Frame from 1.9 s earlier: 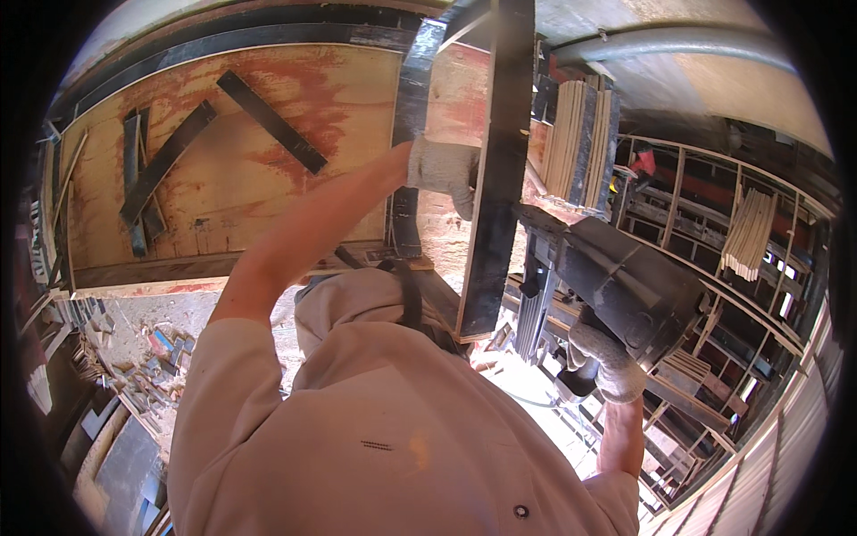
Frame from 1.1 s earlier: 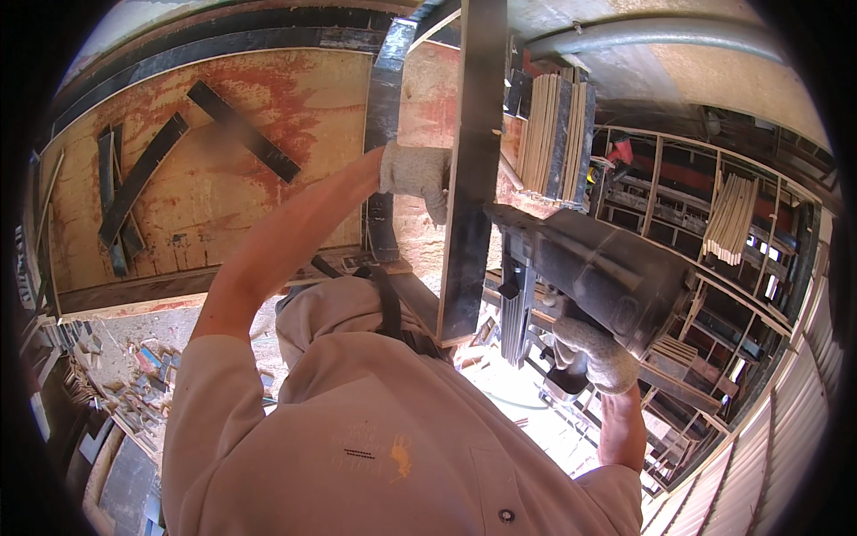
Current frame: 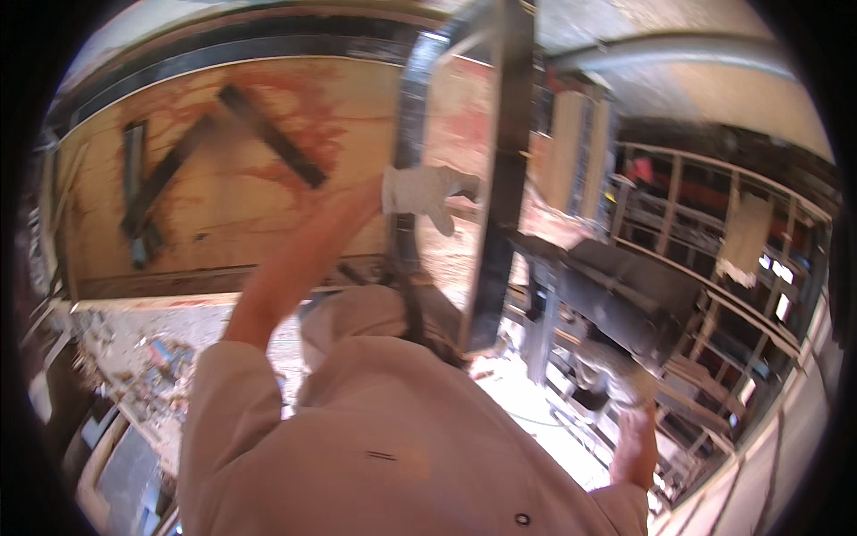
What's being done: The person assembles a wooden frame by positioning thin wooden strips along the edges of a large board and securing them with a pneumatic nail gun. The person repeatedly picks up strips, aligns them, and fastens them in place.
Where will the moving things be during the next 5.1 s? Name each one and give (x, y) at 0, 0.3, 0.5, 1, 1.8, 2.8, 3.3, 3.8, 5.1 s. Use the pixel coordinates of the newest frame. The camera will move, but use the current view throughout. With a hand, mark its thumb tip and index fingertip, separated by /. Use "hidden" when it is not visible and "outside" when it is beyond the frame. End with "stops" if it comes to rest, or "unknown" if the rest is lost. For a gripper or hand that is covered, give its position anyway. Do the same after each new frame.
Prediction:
pneumatic nail gun: (616, 303) (609, 298) (613, 302) (610, 310) (602, 319) (669, 218) (668, 144) (656, 135) (652, 141)
short black wooden strip: (273, 137) (273, 137) (271, 135) (300, 124) (467, 99) (445, 83) (444, 81) (452, 87) (449, 89)
left hand: (442, 229)/(472, 200) (310, 178)/(286, 140) (306, 157)/(275, 121) (332, 162)/(344, 140) (480, 110)/(482, 97) (494, 96)/(521, 88) (486, 100)/(525, 96) (483, 99)/(513, 99) (490, 99)/(513, 100)
right hand: (580, 350)/(591, 352) (584, 347)/(593, 353) (584, 346)/(594, 354) (582, 357)/(592, 364) (577, 347)/(584, 352) (629, 271)/(638, 286) (645, 187)/(648, 201) (632, 173)/(640, 190) (634, 184)/(622, 188)

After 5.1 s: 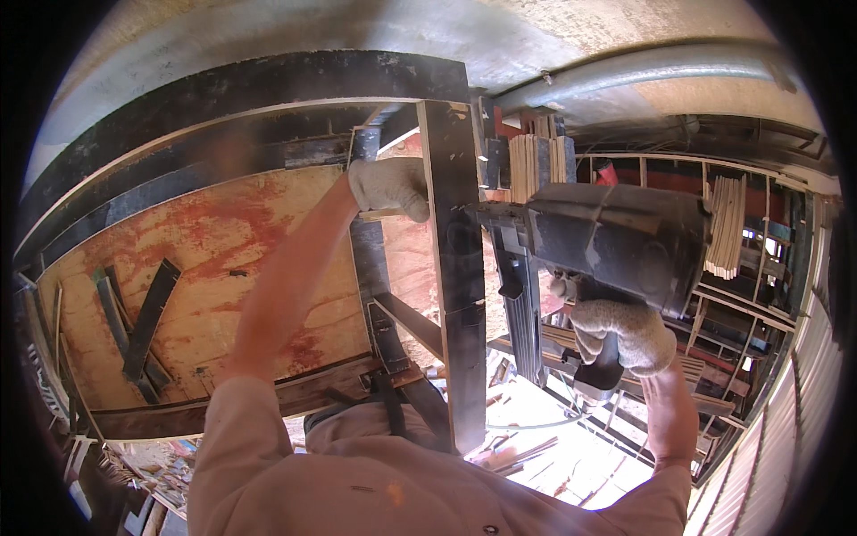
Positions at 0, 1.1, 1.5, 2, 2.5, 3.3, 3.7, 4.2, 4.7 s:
pneumatic nail gun: (609, 252) (584, 256) (592, 271) (573, 283) (577, 267) (672, 389) (694, 263) (522, 32) (360, 6)
short black wooden strip: (150, 318) (150, 318) (160, 306) (204, 173) (234, 160) (276, 153) (269, 159) (262, 170) (261, 170)
left hand: (429, 224)/(455, 203) (242, 361)/(228, 337) (198, 270)/(182, 245) (238, 187)/(219, 136) (257, 172)/(241, 129) (300, 143)/(290, 115) (283, 136)/(273, 130) (280, 137)/(278, 130) (287, 140)/(284, 129)
right hand: (587, 314)/(576, 314) (570, 300)/(558, 283) (568, 311)/(563, 317) (547, 325)/(544, 339) (547, 326)/(541, 333) (597, 444)/(598, 426) (631, 374)/(602, 356) (506, 179)/(509, 188) (383, 115)/(410, 128)

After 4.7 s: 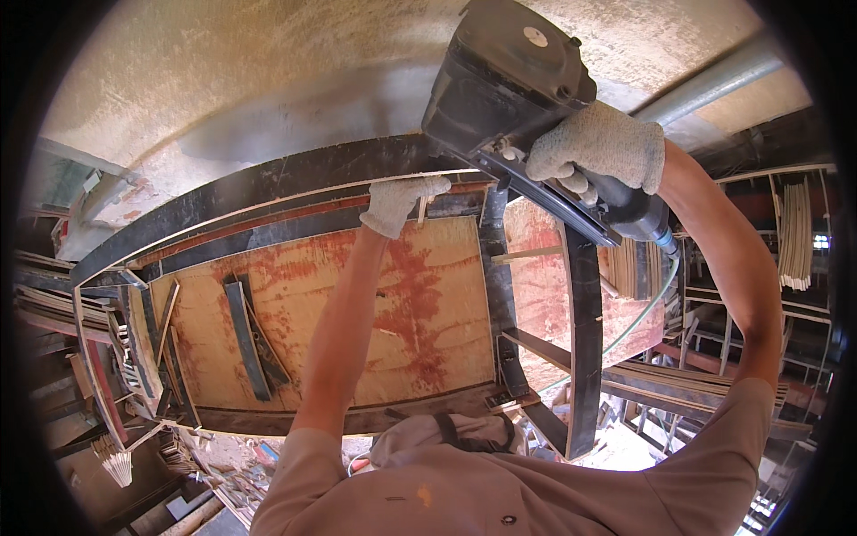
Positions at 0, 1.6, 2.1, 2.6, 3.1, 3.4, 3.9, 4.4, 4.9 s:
pneumatic nail gun: (516, 96) (523, 103) (525, 106) (504, 112) (519, 118) (499, 130) (469, 156) (452, 290) (369, 290)
short black wooden strip: (246, 339) (246, 339) (246, 339) (246, 339) (248, 328) (242, 328) (241, 233) (254, 222) (266, 219)
left hand: (440, 183)/(436, 174) (440, 192)/(431, 165) (427, 193)/(421, 169) (359, 331)/(348, 313) (260, 327)/(236, 327) (250, 312)/(235, 292) (263, 248)/(246, 217) (277, 238)/(268, 206) (273, 221)/(266, 195)
right hand: (537, 165)/(553, 173) (545, 170)/(553, 179) (549, 175)/(555, 184) (533, 170)/(561, 178) (536, 161)/(531, 161) (518, 193)/(508, 187) (474, 229)/(473, 208) (417, 322)/(423, 316) (343, 326)/(350, 331)

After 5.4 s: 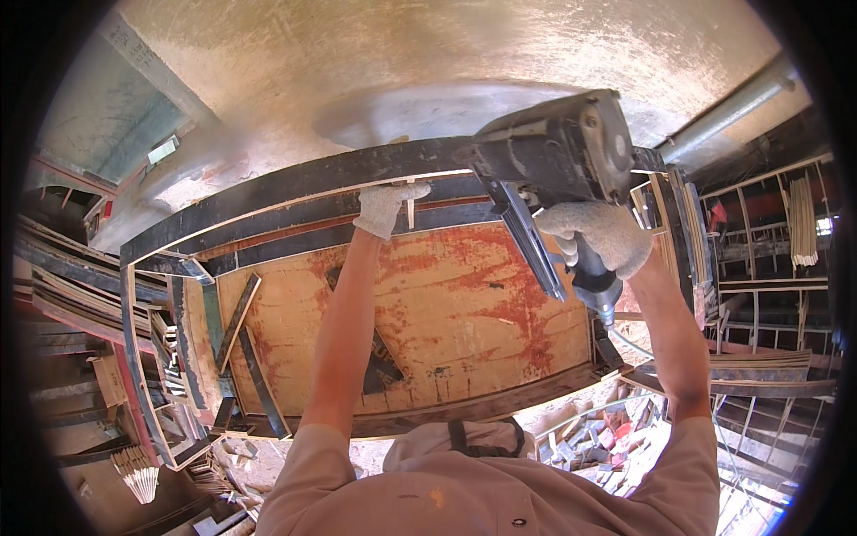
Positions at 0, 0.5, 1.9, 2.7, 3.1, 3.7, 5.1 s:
pneumatic nail gun: (556, 161) (498, 127) (488, 121) (574, 494) (493, 496) (432, 396) (279, 176)
short black wooden strip: (378, 348) (378, 348) (378, 348) (356, 331) (258, 259) (266, 235) (236, 245)
left hand: (429, 186)/(418, 171) (430, 190)/(419, 172) (431, 192)/(420, 173) (366, 299)/(353, 305) (295, 249)/(284, 222) (315, 241)/(305, 214) (280, 213)/(276, 190)
right hand: (550, 222)/(555, 228) (502, 187)/(518, 188) (511, 189)/(519, 185) (551, 513)/(553, 510) (471, 512)/(475, 515) (404, 420)/(411, 413) (280, 238)/(284, 234)

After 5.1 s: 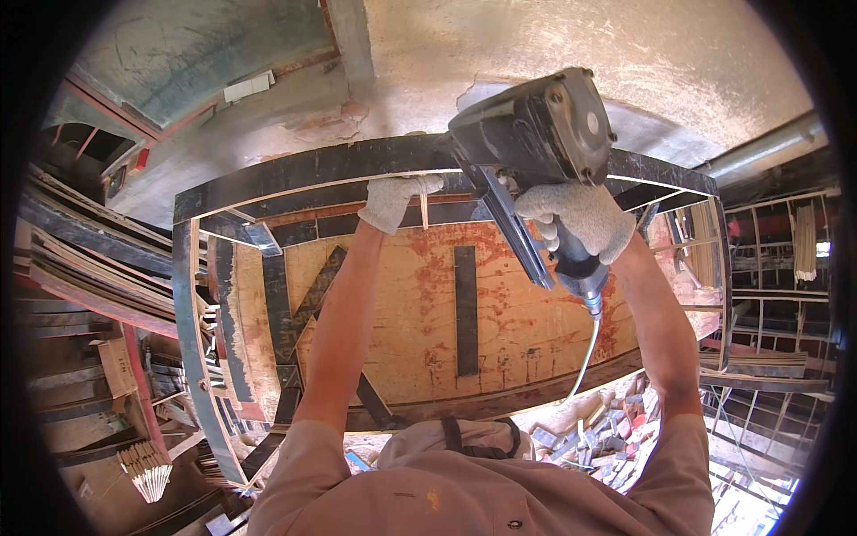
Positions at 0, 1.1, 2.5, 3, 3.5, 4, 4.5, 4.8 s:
pneumatic nail gun: (536, 145) (501, 112) (528, 120) (514, 135) (530, 214) (416, 249) (409, 249) (366, 195)
short black wooden strip: (466, 310) (466, 310) (468, 295) (307, 224) (302, 204) (311, 203) (306, 210) (293, 216)
left hand: (439, 180)/(432, 155) (441, 182)/(434, 170) (488, 304)/(454, 281) (329, 247)/(328, 226) (319, 214)/(308, 197) (325, 209)/(321, 196) (320, 203)/(313, 184) (303, 199)/(295, 180)
right hand: (525, 206)/(523, 202) (514, 181)/(526, 182) (537, 187)/(547, 185) (530, 197)/(523, 186) (491, 260)/(494, 259) (386, 288)/(382, 284) (378, 292)/(383, 300) (353, 259)/(355, 268)

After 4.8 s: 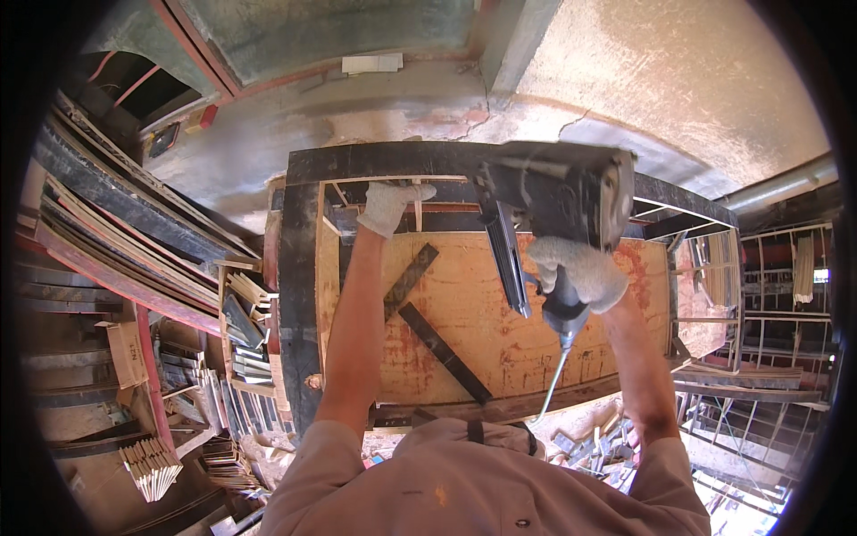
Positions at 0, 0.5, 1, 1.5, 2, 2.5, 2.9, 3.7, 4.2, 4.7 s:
pneumatic nail gun: (556, 201) (501, 130) (493, 119) (489, 121) (661, 181) (648, 170) (648, 162) (576, 511) (494, 508) (475, 508)
short black wooden strip: (445, 352) (445, 352) (445, 352) (445, 352) (445, 352) (445, 352) (445, 352) (453, 351) (101, 364) (282, 288)
left hand: (431, 192)/(421, 171) (426, 188)/(421, 177) (434, 194)/(425, 180) (428, 193)/(420, 175) (409, 149)/(410, 152) (389, 148)/(388, 143) (378, 150)/(378, 141) (481, 373)/(493, 367) (113, 299)/(124, 195) (310, 263)/(304, 255)
right hand: (535, 254)/(533, 263) (503, 193)/(506, 187) (499, 186)/(494, 181) (499, 191)/(504, 190) (653, 229)/(654, 235) (646, 216)/(652, 214) (653, 218)/(646, 212) (554, 523)/(554, 521) (471, 525)/(472, 522) (449, 519)/(451, 513)

